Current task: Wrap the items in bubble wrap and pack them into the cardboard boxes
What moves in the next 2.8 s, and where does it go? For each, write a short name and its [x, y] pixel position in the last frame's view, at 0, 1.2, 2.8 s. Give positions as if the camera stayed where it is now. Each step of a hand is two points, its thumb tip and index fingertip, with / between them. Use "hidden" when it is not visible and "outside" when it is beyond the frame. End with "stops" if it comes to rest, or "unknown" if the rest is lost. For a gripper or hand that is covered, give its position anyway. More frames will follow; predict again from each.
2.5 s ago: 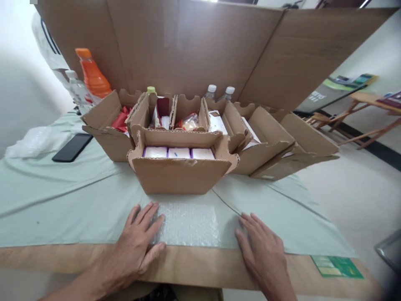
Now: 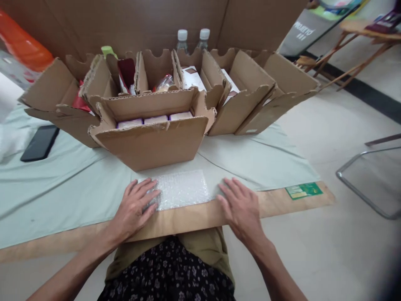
clear bubble wrap sheet: [175, 190] [174, 211] [155, 118]
left hand: [152, 199]/[159, 190] [139, 210]/[152, 212] [114, 122]/[106, 105]
right hand: [219, 194]/[216, 184] [205, 196]/[201, 195] [209, 83]/[208, 101]

